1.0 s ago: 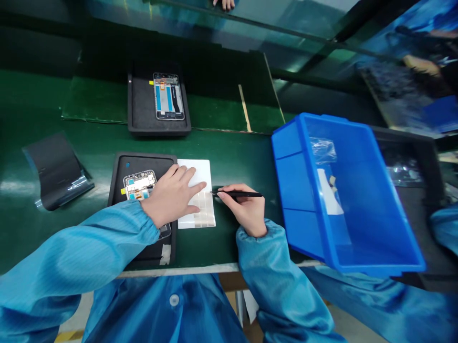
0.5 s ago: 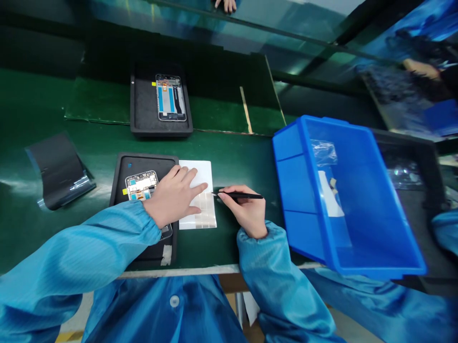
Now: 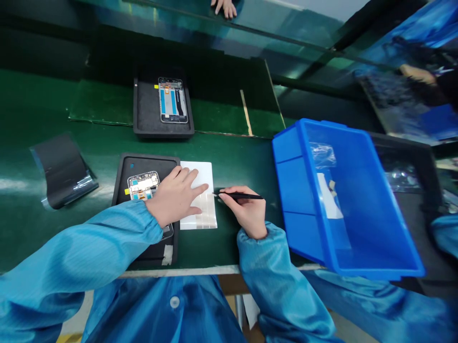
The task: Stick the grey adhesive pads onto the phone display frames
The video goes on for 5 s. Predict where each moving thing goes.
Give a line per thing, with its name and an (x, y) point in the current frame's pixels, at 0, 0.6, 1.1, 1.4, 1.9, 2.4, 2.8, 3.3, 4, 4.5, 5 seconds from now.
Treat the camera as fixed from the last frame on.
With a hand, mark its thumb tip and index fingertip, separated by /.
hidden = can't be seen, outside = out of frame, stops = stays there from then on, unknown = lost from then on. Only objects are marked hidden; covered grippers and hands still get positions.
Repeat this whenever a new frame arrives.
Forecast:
black tweezers: (240, 195) (240, 196) (246, 193) (230, 196) (191, 201) (184, 192) (168, 186) stops
small grey adhesive pad: (210, 197) (210, 198) (209, 196) (187, 197) (152, 209) (152, 199) (140, 192) (136, 190) stops
left hand: (201, 208)/(206, 185) (201, 209)/(206, 185) (200, 210)/(207, 184) (190, 203)/(187, 195) (151, 205)/(154, 206) (137, 207)/(124, 210) (130, 206)/(128, 208) stops
right hand: (221, 195)/(225, 192) (221, 195)/(225, 192) (226, 192)/(233, 190) (205, 197)/(215, 193) (168, 205)/(178, 198) (161, 193)/(171, 191) (147, 189)/(154, 187) stops

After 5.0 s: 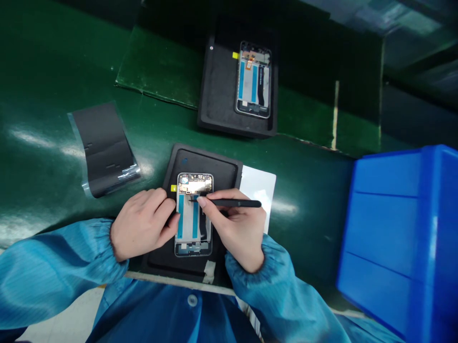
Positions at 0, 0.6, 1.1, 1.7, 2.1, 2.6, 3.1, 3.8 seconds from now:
black tweezers: (228, 202) (229, 203) (227, 202) (227, 202) (226, 202) (225, 203) (237, 203) (237, 205)
left hand: (176, 211)/(170, 211) (176, 212)/(170, 210) (176, 211)/(170, 212) (176, 212)/(171, 210) (179, 215)/(186, 198) (180, 216)/(186, 198) (178, 215)/(187, 197) (175, 217)/(186, 203)
right hand: (201, 198)/(207, 198) (202, 198)/(207, 198) (201, 198)/(206, 198) (200, 198)/(206, 198) (201, 198)/(206, 198) (200, 198)/(205, 198) (210, 197)/(216, 196) (210, 198)/(215, 197)

